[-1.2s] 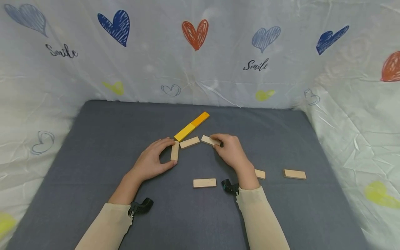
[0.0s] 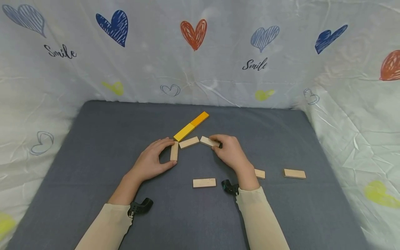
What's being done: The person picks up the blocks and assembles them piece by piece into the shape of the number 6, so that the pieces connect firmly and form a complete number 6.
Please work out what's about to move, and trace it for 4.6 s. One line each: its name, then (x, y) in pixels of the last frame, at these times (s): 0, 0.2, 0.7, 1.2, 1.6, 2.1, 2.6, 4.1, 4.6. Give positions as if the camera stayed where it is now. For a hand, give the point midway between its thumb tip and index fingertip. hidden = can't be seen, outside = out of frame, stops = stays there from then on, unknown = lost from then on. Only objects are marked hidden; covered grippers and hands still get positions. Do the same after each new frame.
right hand: (209, 143) (210, 142) (209, 143) (208, 143) (208, 140) (217, 141) (228, 147) (246, 165) (254, 170)

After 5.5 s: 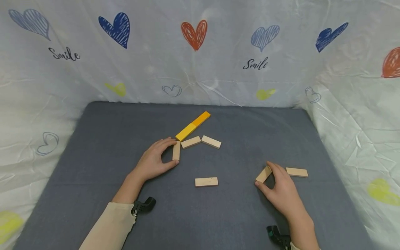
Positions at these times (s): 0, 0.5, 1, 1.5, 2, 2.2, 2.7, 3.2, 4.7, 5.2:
plain wooden block: (264, 174) (263, 173) (259, 168) (252, 164) (244, 163) (242, 162) (237, 160) (231, 159) (222, 157) (221, 157)
right hand: (259, 172) (260, 172) (257, 168) (250, 163) (241, 162) (238, 161) (233, 160) (227, 159) (219, 157) (217, 156)

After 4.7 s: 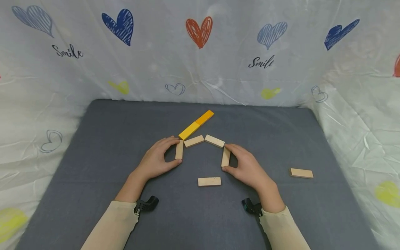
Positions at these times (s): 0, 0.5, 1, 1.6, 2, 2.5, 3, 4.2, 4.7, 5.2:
right hand: (222, 156) (221, 156) (220, 156) (220, 156) (222, 155) (236, 157) (242, 165) (221, 182) (214, 182) (209, 183)

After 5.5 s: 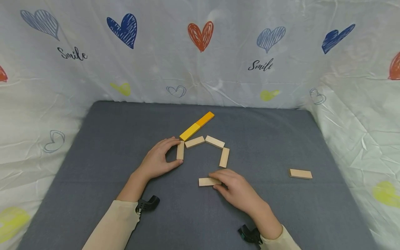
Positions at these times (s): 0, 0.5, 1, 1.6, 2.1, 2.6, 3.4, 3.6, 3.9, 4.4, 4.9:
plain wooden block: (210, 182) (209, 176) (209, 172) stops
right hand: (209, 183) (209, 177) (209, 174) (209, 173) (210, 173) (210, 172) (213, 167) (222, 165) (232, 164) (249, 163) (270, 163)

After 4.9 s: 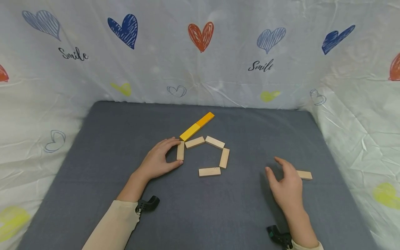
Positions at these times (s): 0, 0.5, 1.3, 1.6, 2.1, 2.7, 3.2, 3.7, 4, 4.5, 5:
plain wooden block: (303, 175) (303, 175) (303, 175) (301, 174) (300, 174) (300, 174) (297, 173) (287, 168) (280, 166) (265, 163) (246, 162)
right hand: (270, 164) (288, 168) (304, 173) (303, 173) (303, 173) (303, 172) (300, 172) (288, 168) (280, 165) (265, 163) (245, 161)

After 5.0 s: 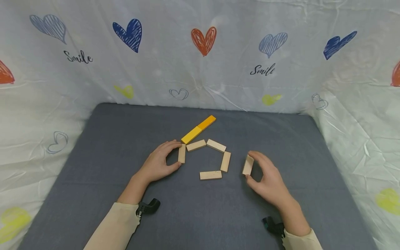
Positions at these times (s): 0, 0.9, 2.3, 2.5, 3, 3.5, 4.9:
plain wooden block: (248, 165) (219, 167) (192, 173) stops
right hand: (247, 165) (217, 167) (189, 171) (188, 172) (186, 173) (186, 172) (199, 156)

